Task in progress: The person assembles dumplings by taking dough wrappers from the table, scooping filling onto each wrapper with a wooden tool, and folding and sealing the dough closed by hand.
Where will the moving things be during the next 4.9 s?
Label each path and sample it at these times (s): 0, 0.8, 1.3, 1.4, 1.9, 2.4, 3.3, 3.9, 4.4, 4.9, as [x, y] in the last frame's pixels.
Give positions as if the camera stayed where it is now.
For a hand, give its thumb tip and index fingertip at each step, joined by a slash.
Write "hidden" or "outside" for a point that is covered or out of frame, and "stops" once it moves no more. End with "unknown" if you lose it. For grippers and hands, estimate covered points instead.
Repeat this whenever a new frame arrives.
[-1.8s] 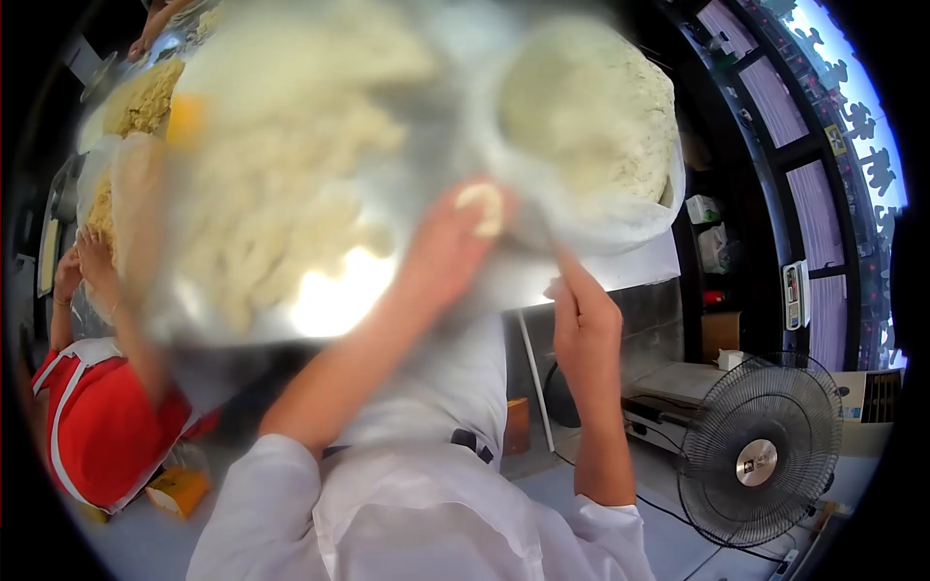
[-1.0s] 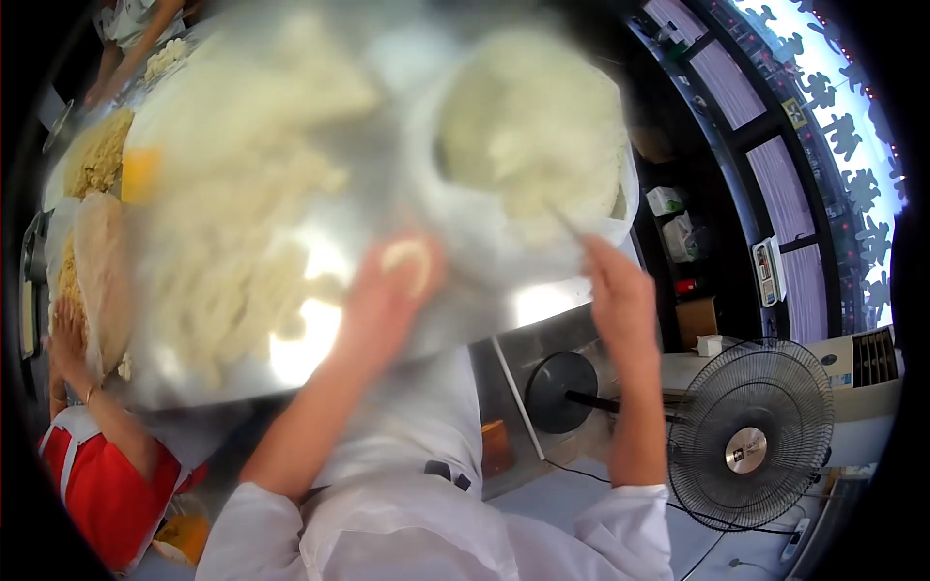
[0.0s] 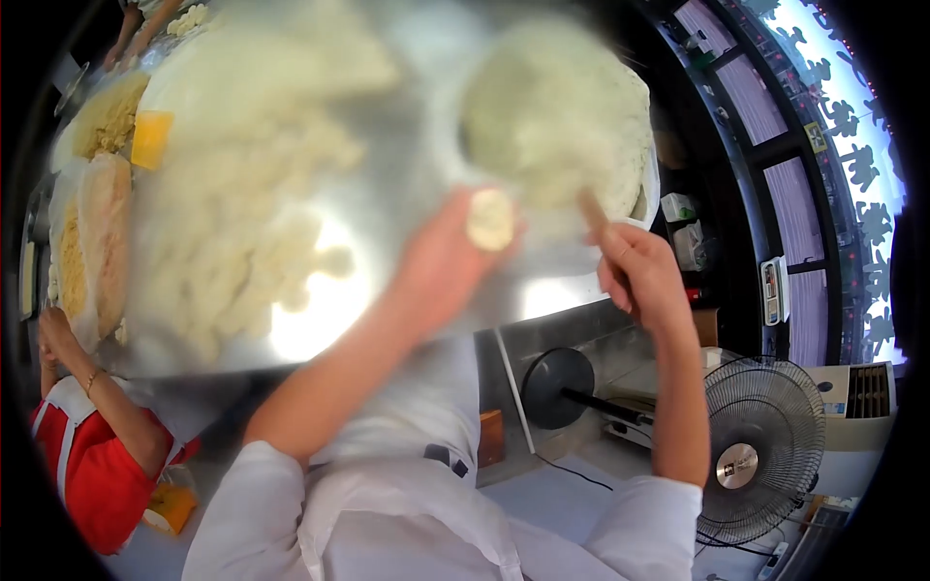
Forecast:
flat wooden spatula: [600, 227] [437, 295] [343, 339] [361, 319] [426, 246] [427, 251] [421, 250] [423, 246] [479, 311] [492, 336]
round dough wrapper: [490, 219] [373, 258] [311, 307] [275, 310] [195, 236] hidden hidden hidden hidden hidden
round dough wrapper: hidden hidden hidden hidden hidden hidden hidden [178, 177] [416, 288] [422, 290]
left hand: [453, 186]/[499, 189] [340, 238]/[372, 223] [290, 293]/[307, 273] [253, 298]/[269, 277] [184, 240]/[185, 223] [152, 208]/[146, 189] [198, 246]/[199, 236] [191, 183]/[182, 172] [418, 296]/[410, 273] [472, 299]/[457, 245]
right hand: [608, 230]/[587, 245] [437, 336]/[438, 293] [378, 365]/[349, 327] [384, 352]/[368, 316] [420, 268]/[418, 246] [421, 275]/[420, 253] [418, 278]/[417, 259] [418, 279]/[418, 257] [469, 329]/[467, 314] [482, 351]/[481, 335]

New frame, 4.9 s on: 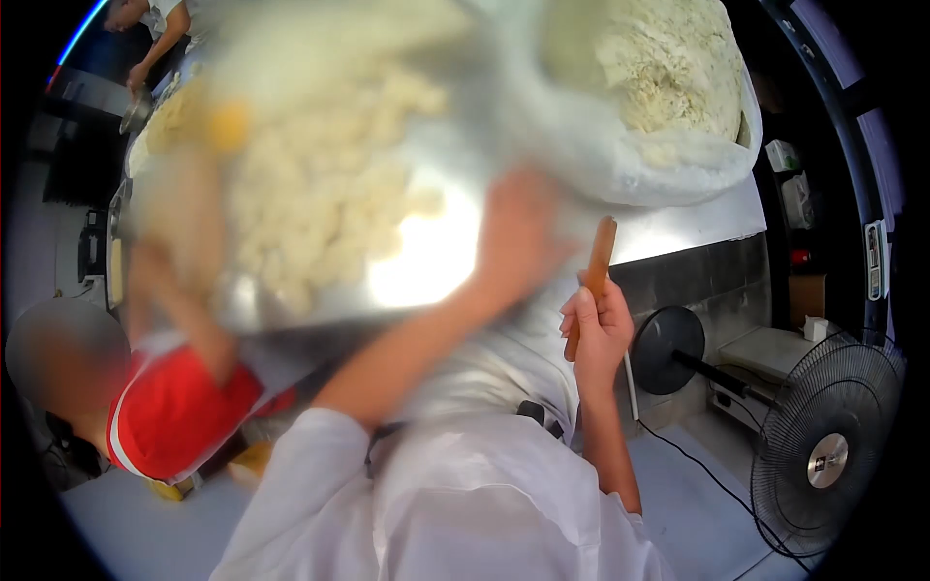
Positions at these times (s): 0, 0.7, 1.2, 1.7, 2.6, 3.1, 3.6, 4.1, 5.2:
flat wooden spatula: [594, 276] [594, 303] [693, 226] [727, 101] [694, 147] [664, 142] [545, 163] [504, 214] [502, 223]
round dough wrapper: [517, 226] [526, 230] [501, 215] [518, 196] [561, 151] [602, 84] [514, 124] [465, 169] [399, 242]
left hand: [573, 235]/[552, 176] [521, 228]/[509, 198] [499, 208]/[493, 181] [547, 223]/[528, 170] [554, 130]/[562, 127] [615, 93]/[622, 94] [506, 118]/[518, 110] [443, 159]/[461, 140] [375, 234]/[395, 217]
right hand: [584, 292]/[583, 274] [582, 324]/[583, 307] [693, 258]/[692, 233] [744, 121]/[744, 106] [699, 149]/[695, 172] [675, 172]/[670, 153] [565, 244]/[563, 165] [503, 270]/[505, 217] [509, 257]/[498, 214]

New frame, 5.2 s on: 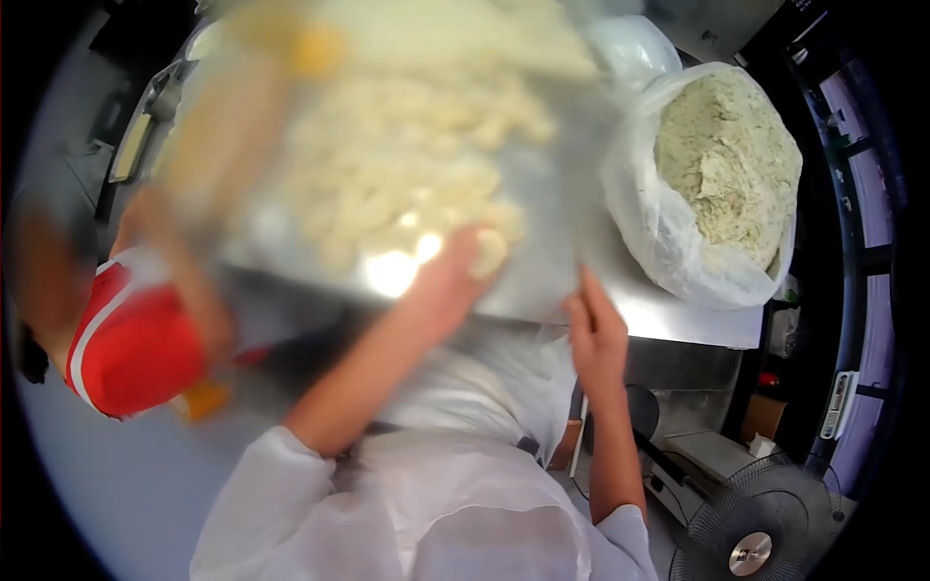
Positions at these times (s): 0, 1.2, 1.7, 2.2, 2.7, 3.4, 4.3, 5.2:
flat wooden spatula: [583, 272] [616, 248] [646, 327] [646, 317] [711, 321] [731, 217] [743, 219] [707, 220]
round dough wrapper: hidden [575, 160] [579, 268] [570, 281] [564, 275] [606, 242] [628, 242] [676, 171]
left hand: [473, 235]/[488, 225] [566, 164]/[580, 145] [603, 234]/[600, 185] [596, 242]/[587, 216] [570, 283]/[556, 269] [608, 241]/[620, 227] [627, 234]/[642, 223] [683, 196]/[689, 161]
right hand: [576, 302]/[583, 263] [600, 270]/[610, 247] [621, 345]/[629, 323] [623, 340]/[630, 317] [696, 350]/[702, 327] [743, 249]/[741, 240] [753, 242]/[755, 242] [714, 258]/[697, 251]

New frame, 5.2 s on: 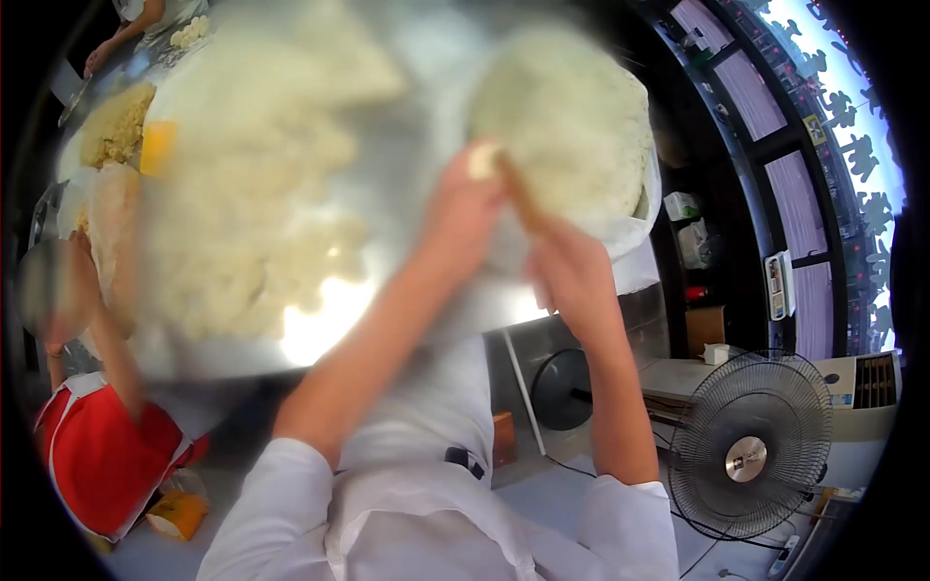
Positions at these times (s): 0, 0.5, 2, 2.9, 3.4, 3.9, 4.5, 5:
flat wooden spatula: [523, 200] [529, 237] [479, 311] [461, 307] [465, 307] [455, 275] [447, 280] [490, 304]
round dough wrapper: [484, 161] [487, 202] [441, 270] [424, 281] [404, 271] [349, 258] hidden hidden
left hand: [496, 183]/[498, 145] [471, 197]/[483, 172] [434, 250]/[448, 237] [410, 261]/[431, 253] [382, 249]/[412, 249] [344, 247]/[357, 232] [313, 202]/[305, 183] [414, 315]/[413, 273]
right hand: [541, 236]/[523, 235] [533, 286]/[543, 245] [489, 351]/[488, 310] [468, 345]/[470, 305] [475, 345]/[473, 295] [451, 300]/[451, 271] [436, 285]/[438, 263] [472, 331]/[474, 309]

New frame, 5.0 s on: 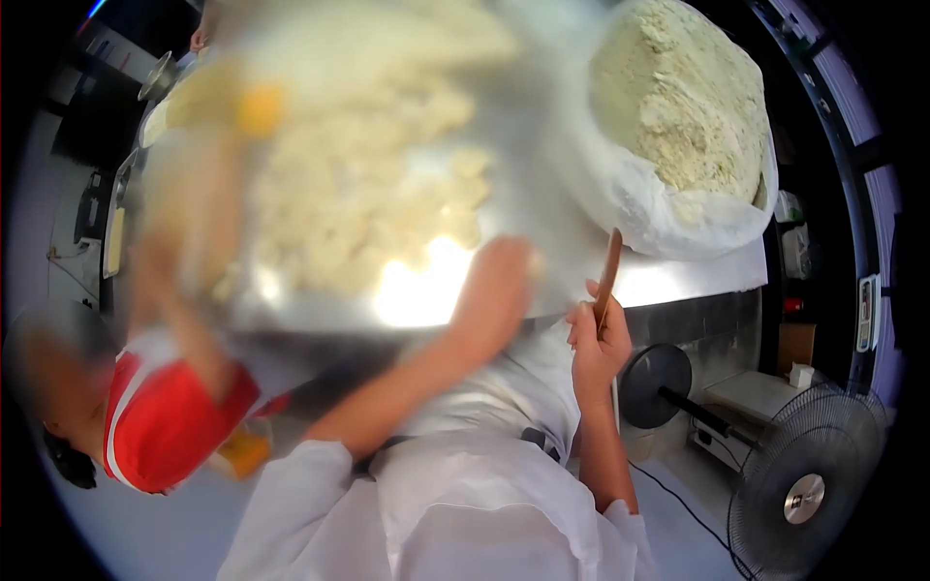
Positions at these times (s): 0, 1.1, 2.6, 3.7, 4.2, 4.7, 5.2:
flat wooden spatula: [606, 282] [698, 300] [707, 190] [699, 197] [681, 179] [653, 181] [717, 211]
round dough wrapper: [533, 264] [535, 259] [632, 135] [635, 129] [639, 131] [622, 142] [607, 166]
left hand: [526, 284]/[530, 239] [532, 261]/[524, 247] [652, 140]/[657, 134] [648, 138]/[637, 119] [648, 140]/[640, 120] [628, 137]/[639, 126] [602, 155]/[615, 143]
right hand: [584, 308]/[589, 285] [678, 330]/[674, 306] [716, 191]/[709, 214] [714, 207]/[703, 227] [690, 196]/[685, 214] [661, 243]/[671, 185] [729, 233]/[712, 235]

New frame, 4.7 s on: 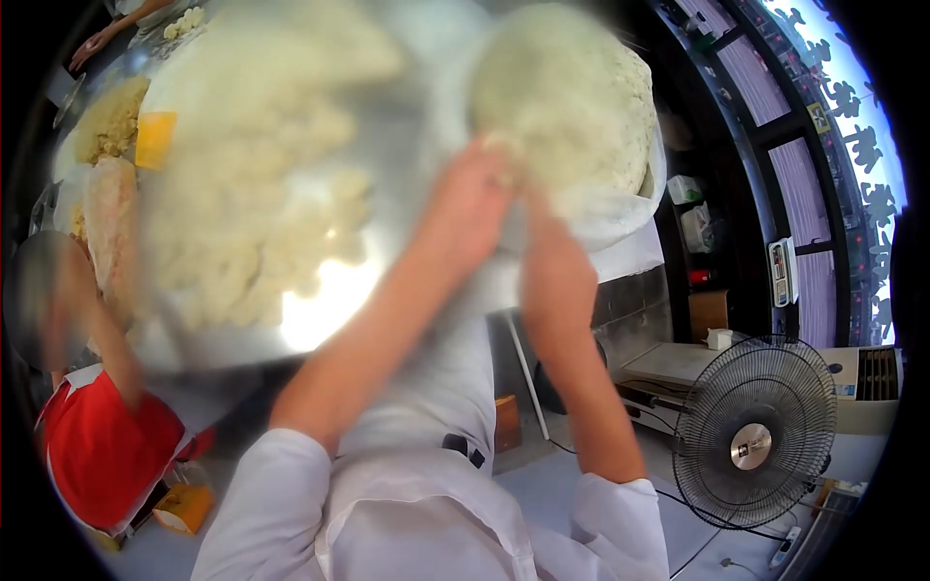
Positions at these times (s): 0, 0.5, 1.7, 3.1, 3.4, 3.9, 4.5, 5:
flat wooden spatula: [527, 186] [596, 206] [552, 200] [380, 290] [460, 238] [462, 234] [484, 257] [512, 297]
round dough wrapper: [498, 151] [484, 175] [486, 165] [362, 255] [308, 194] [310, 186] hidden hidden
left hand: [501, 147]/[513, 135] [475, 167]/[489, 153] [485, 162]/[493, 144] [334, 251]/[351, 236] [301, 195]/[303, 175] [271, 207]/[282, 181] [395, 261]/[401, 236] [465, 264]/[453, 212]
right hand: [540, 243]/[545, 188] [610, 225]/[593, 229] [561, 223]/[544, 236] [415, 329]/[400, 290] [451, 268]/[449, 244] [450, 266]/[449, 245] [467, 287]/[466, 267] [494, 325]/[490, 307]

